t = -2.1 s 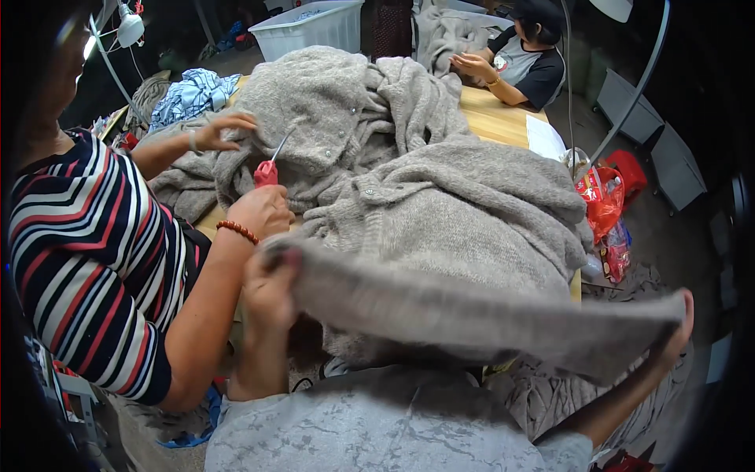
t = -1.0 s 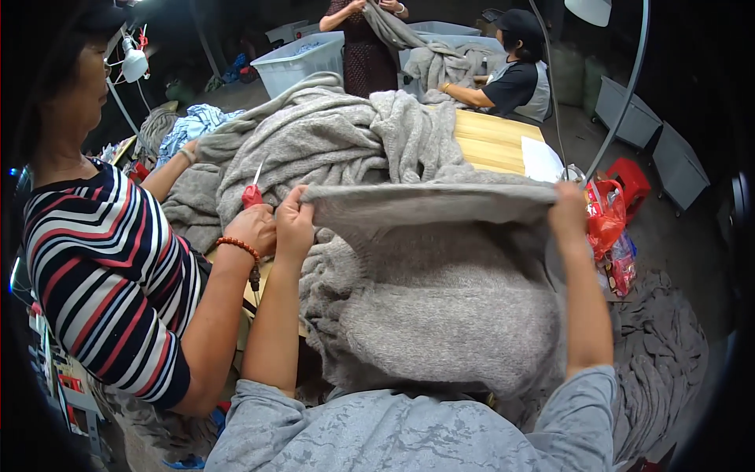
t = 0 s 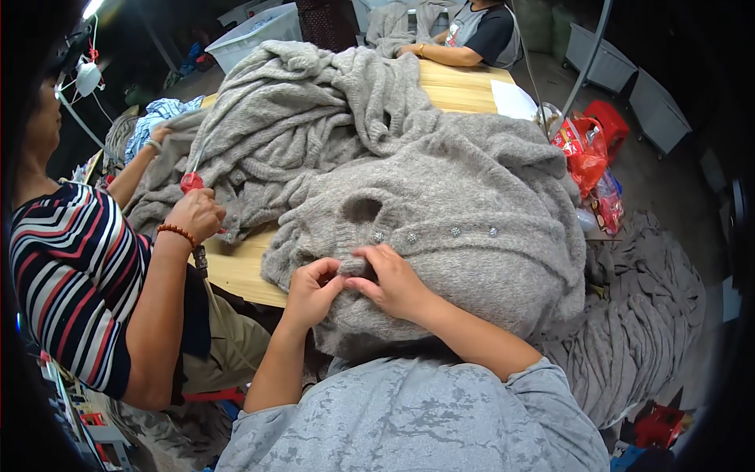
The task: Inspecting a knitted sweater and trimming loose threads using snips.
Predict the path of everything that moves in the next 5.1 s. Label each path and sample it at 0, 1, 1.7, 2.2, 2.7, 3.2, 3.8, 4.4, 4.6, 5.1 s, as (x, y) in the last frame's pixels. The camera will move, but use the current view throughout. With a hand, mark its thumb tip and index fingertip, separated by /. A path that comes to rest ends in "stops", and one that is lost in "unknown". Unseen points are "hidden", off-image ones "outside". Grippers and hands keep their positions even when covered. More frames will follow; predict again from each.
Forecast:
grey knitted cardigan with sparkly buttons: (436, 236) (426, 225) (428, 222) (422, 219) (423, 219) (421, 225) (419, 220) (420, 232) (417, 233) (423, 230)
left hand: (344, 277)/(346, 272) (375, 266)/(382, 254) (380, 266)/(380, 253) (380, 260)/(375, 257) (385, 258)/(380, 260) (385, 255)/(380, 255) (386, 264)/(385, 259) (363, 257)/(359, 242) (343, 266)/(338, 250) (404, 272)/(407, 264)
right hand: (352, 277)/(358, 257) (389, 245)/(390, 243) (389, 251)/(390, 257) (389, 257)/(391, 246) (396, 250)/(397, 253) (397, 248)/(399, 251) (396, 252)/(396, 252) (392, 294)/(403, 281) (437, 293)/(445, 283) (429, 286)/(438, 273)

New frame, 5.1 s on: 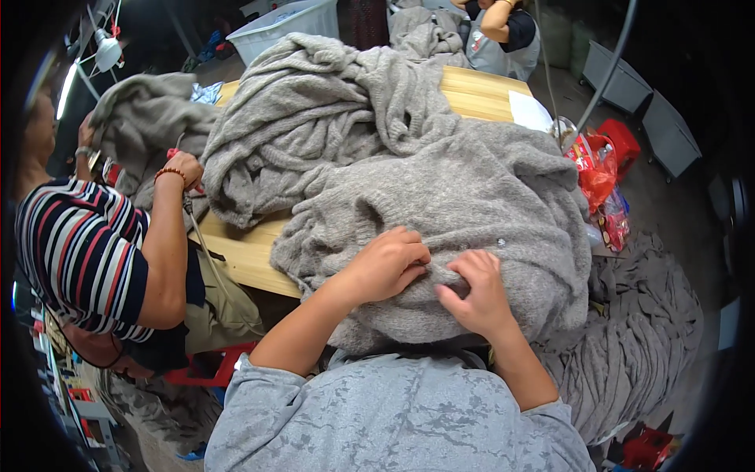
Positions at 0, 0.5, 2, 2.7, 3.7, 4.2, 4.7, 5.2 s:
grey knitted cardigan with sparkly buttons: (442, 230) (464, 226) (481, 232) (497, 236) (479, 234) (446, 229) stops
left hand: (420, 270)/(423, 262) (423, 272)/(420, 269) (405, 280)/(413, 274) (406, 262)/(416, 253) (406, 258)/(413, 253) (414, 259)/(420, 253) (415, 257)/(418, 255) (418, 253)/(420, 254)
right hand: (443, 285)/(453, 274) (430, 281)/(434, 274) (425, 260)/(425, 258) (417, 250)/(418, 254) (430, 267)/(433, 263) (439, 265)/(446, 263) (443, 256)/(433, 257) (444, 251)/(440, 250)

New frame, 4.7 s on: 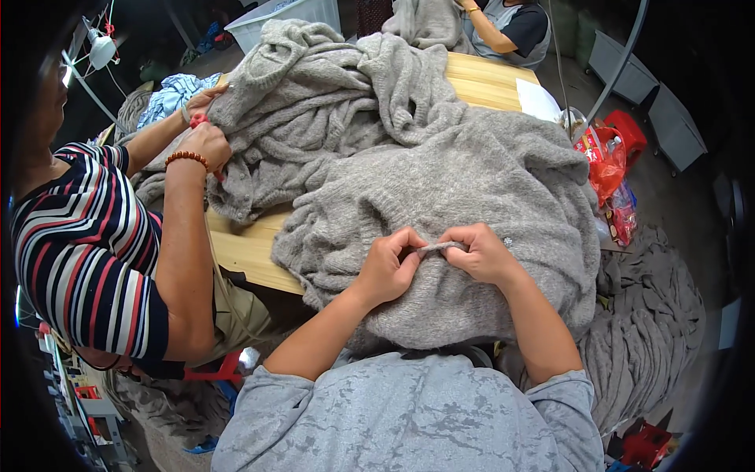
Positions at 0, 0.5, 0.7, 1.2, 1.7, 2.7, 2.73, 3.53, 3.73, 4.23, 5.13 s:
grey knitted cardigan with sparkly buttons: (448, 224) (447, 220) (446, 221) (446, 224) (446, 225) (450, 225) (450, 225) (441, 226) (438, 224) (436, 232) (419, 231)
left hand: (419, 252)/(422, 250) (422, 248)/(424, 249) (427, 250)/(431, 249) (433, 265)/(432, 262) (431, 261)/(432, 261) (429, 264)/(436, 254) (430, 263)/(437, 253) (438, 259)/(438, 254) (440, 263)/(437, 258) (444, 267)/(439, 262) (441, 269)/(440, 268)
right hand: (448, 252)/(438, 253) (449, 246)/(445, 245) (443, 253)/(442, 246) (450, 260)/(444, 258) (451, 269)/(447, 255) (449, 261)/(445, 253) (449, 260)/(445, 253) (457, 254)/(456, 250) (460, 255)/(457, 248) (460, 260)/(457, 253) (470, 260)/(465, 252)

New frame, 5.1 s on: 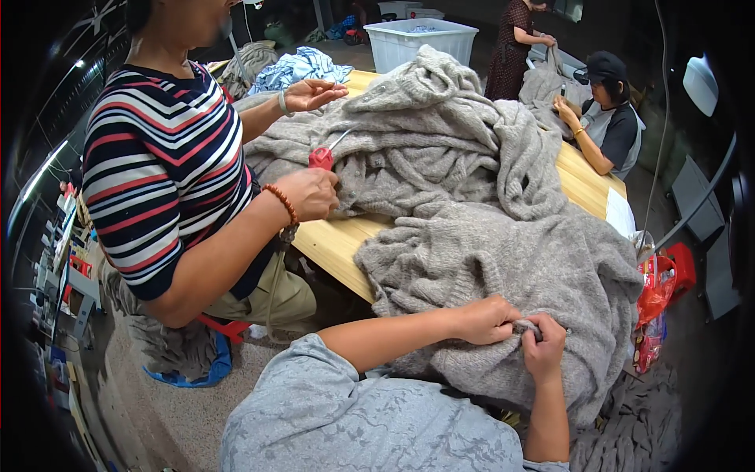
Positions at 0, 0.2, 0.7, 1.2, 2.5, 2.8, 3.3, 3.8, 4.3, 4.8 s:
grey knitted cardigan with sparkly buttons: (501, 293) (500, 293) (515, 293) (536, 309) (518, 296) (517, 303) (523, 303) (535, 299) (526, 295) (533, 296)
left hand: (506, 331)/(504, 330) (506, 334)/(502, 333) (512, 328)/(509, 326) (501, 312)/(508, 303) (520, 339)/(527, 332) (525, 342)/(526, 337) (519, 361)/(525, 357) (510, 343)/(526, 342) (513, 341)/(529, 338) (520, 337)/(535, 329)
right hand: (530, 332)/(529, 324) (530, 331)/(528, 327) (516, 334)/(522, 330) (548, 354)/(558, 352) (529, 346)/(534, 340) (527, 352)/(533, 349) (560, 344)/(561, 338) (531, 334)/(535, 327) (531, 335)/(534, 335) (535, 335)/(535, 334)

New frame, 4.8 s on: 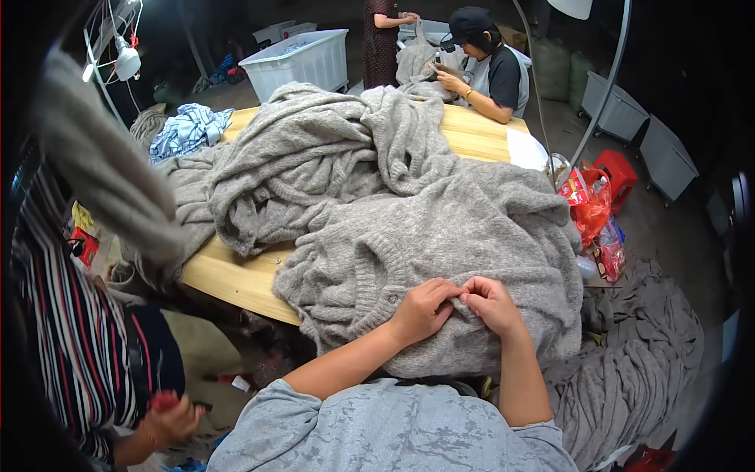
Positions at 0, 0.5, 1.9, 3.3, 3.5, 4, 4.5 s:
grey knitted cardigan with sparkly buttons: (442, 262) (445, 261) (443, 266) (471, 265) stops
left hand: (448, 305)/(457, 292) (447, 305)/(451, 297) (445, 301)/(449, 295) (478, 305)/(478, 300) (478, 303)/(476, 303) (472, 323)/(472, 314) (470, 308)/(477, 303)
right hand: (462, 297)/(462, 296) (464, 304)/(461, 295) (466, 300)/(464, 299) (480, 313)/(488, 309) (479, 314)/(487, 312) (482, 325)/(487, 318) (483, 292)/(484, 284)

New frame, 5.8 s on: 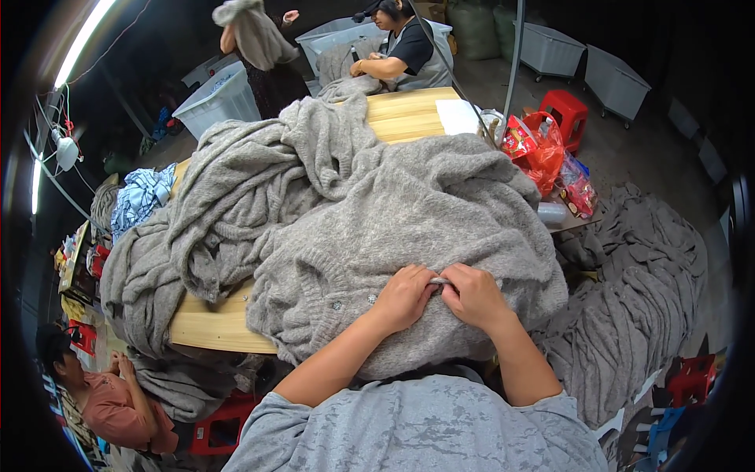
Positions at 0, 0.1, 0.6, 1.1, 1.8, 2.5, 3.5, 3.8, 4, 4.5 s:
grey knitted cardigan with sparkly buttons: (410, 250) (410, 250) (408, 254) (409, 260) (421, 316) (642, 242) hidden hidden hidden hidden
grey knitted sweater: hidden hidden hidden hidden (299, 284) (299, 284) (376, 281) (360, 290) (368, 291) (381, 288)
left hand: (433, 288)/(436, 277) (433, 289)/(436, 280) (424, 287)/(434, 279) (428, 295)/(430, 295) (355, 380)/(364, 346) (321, 322)/(327, 284) (368, 325)/(362, 291) (331, 314)/(331, 283) (307, 301)/(310, 278) (376, 313)/(385, 288)
right hand: (447, 286)/(447, 280) (448, 284)/(447, 279) (444, 285)/(444, 281) (443, 291)/(444, 286) (471, 457)/(453, 426) (726, 202)/(731, 212) (431, 290)/(422, 267) (436, 369)/(427, 355) (430, 363)/(421, 344) (501, 213)/(515, 203)

